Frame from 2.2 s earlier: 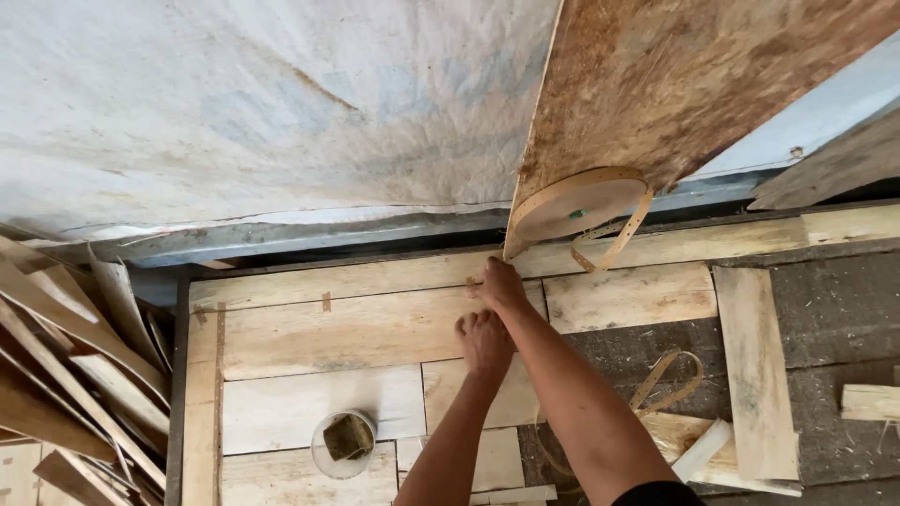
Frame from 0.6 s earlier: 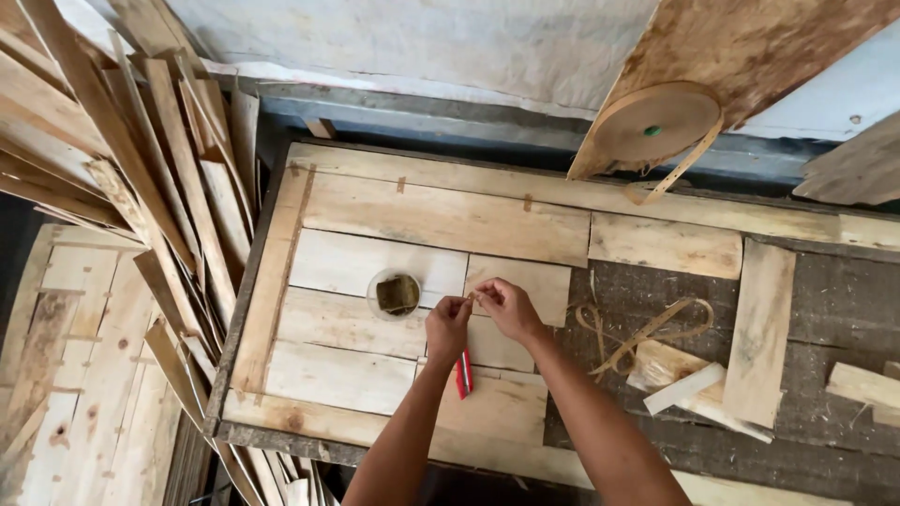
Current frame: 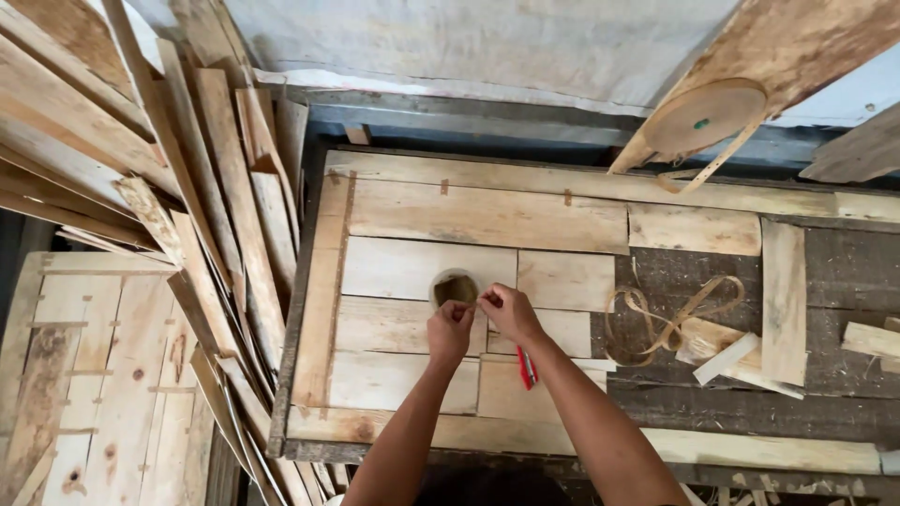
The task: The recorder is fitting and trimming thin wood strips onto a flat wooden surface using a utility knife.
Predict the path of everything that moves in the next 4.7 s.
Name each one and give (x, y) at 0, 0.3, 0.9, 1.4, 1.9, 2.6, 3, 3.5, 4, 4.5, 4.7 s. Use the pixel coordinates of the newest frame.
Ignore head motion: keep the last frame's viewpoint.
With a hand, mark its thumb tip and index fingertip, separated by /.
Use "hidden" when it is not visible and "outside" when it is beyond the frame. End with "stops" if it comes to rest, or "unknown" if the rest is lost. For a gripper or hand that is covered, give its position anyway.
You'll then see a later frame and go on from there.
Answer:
short brown paper tape piece: (477, 299) (462, 301) (456, 302) (455, 301) (457, 296) (458, 297) (456, 296) (453, 283) (454, 270) (439, 251) (432, 247)
left hand: (471, 306)/(466, 307) (435, 303)/(428, 298) (456, 304)/(431, 278) (456, 304)/(433, 283) (453, 305)/(433, 283) (456, 303)/(433, 278) (457, 302)/(434, 278) (429, 286)/(418, 270) (413, 254)/(405, 229) stops
right hand: (479, 300)/(483, 298) (468, 296)/(473, 294) (465, 296)/(465, 291) (462, 294)/(464, 287) (463, 289)/(465, 282) (463, 296)/(463, 288) (460, 292)/(462, 285) (460, 284)/(466, 278) (462, 269)/(467, 265) (444, 248)/(452, 247) (436, 241)/(444, 233)

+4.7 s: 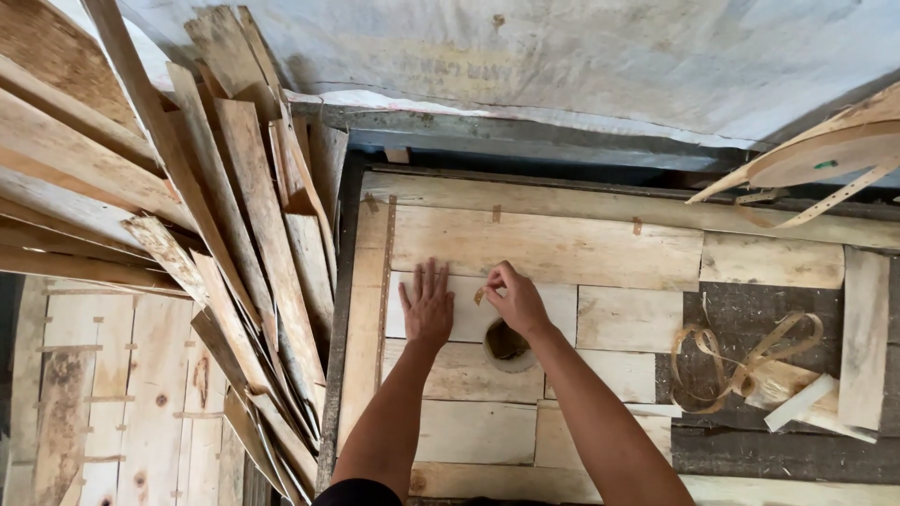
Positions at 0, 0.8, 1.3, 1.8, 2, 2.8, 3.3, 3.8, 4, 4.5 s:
short brown paper tape piece: (480, 295) (450, 275) (451, 278) hidden hidden hidden hidden (453, 274) stops
right hand: (484, 289)/(493, 279) (455, 273)/(457, 271) (456, 278)/(456, 275) (453, 273)/(457, 261) (453, 273)/(456, 261) (453, 267)/(456, 260) (452, 268)/(455, 255) (455, 274)/(466, 266) stops

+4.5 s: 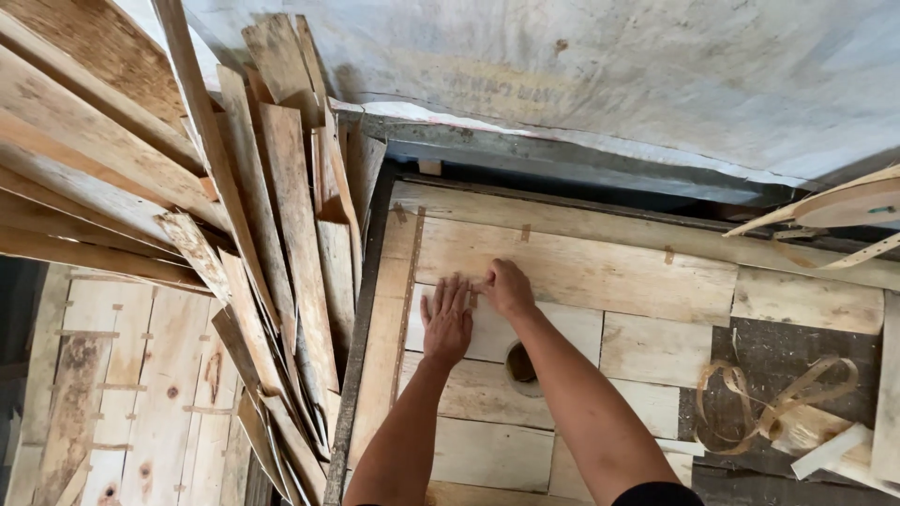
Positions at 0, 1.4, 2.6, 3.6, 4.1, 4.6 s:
left hand: (467, 311)/(463, 280) (467, 311)/(463, 280) (474, 303)/(471, 311) (486, 319)/(485, 324) (465, 308)/(464, 312) (472, 313)/(470, 312)
right hand: (474, 287)/(491, 278) (474, 290)/(489, 275) (470, 295)/(489, 277) (471, 295)/(489, 278) (479, 295)/(491, 281) (482, 301)/(484, 300)

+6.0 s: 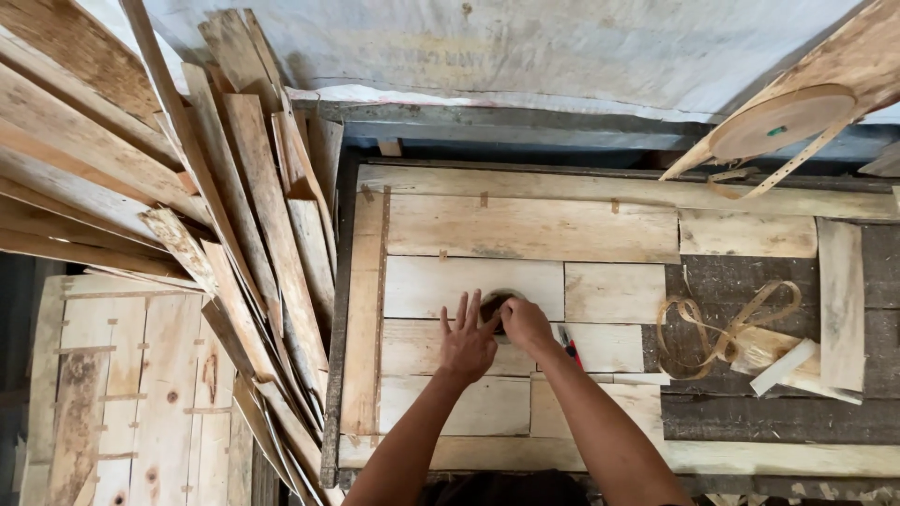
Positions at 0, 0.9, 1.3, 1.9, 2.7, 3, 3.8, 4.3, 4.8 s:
short brown paper tape piece: (498, 312) (541, 270) (537, 280) (541, 280) (550, 274) (550, 269) (529, 260) stops
left hand: (489, 338)/(497, 314) (497, 266)/(505, 258) stops
right hand: (502, 308)/(505, 313) (542, 270)/(546, 271) (537, 282)/(545, 280) (542, 280)/(551, 281) (554, 272)/(555, 278) (552, 269)/(555, 270) (532, 260)/(534, 258) stops

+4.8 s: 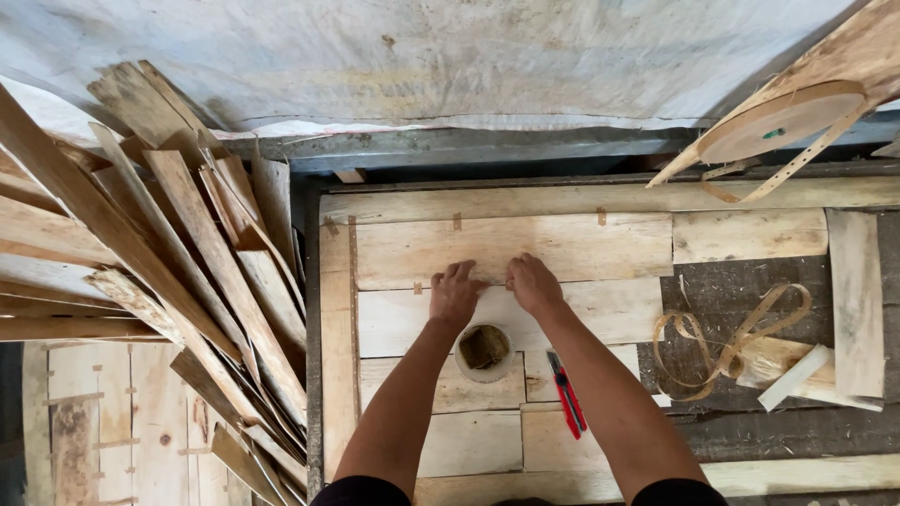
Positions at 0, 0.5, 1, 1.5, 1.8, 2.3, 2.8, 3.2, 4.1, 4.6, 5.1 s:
left hand: (475, 296)/(487, 286) (476, 297)/(487, 285) (476, 296)/(488, 286) (476, 295)/(488, 285) (475, 295)/(488, 284) (477, 293)/(488, 285) (477, 295)/(488, 284) (478, 295)/(491, 283) (417, 283)/(395, 263) stops

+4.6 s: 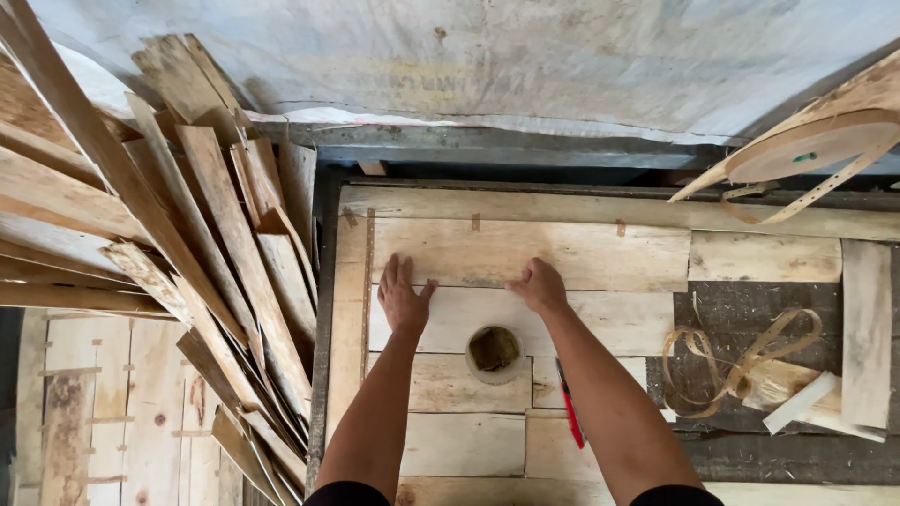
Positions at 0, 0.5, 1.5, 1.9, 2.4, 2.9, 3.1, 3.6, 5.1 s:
right hand: (507, 286)/(529, 281) (507, 287)/(529, 281) (508, 288)/(529, 281) (507, 287)/(529, 281) (507, 287)/(529, 280) (506, 288)/(527, 278) (505, 287)/(526, 280) (522, 284)/(547, 247) (523, 301)/(544, 235)

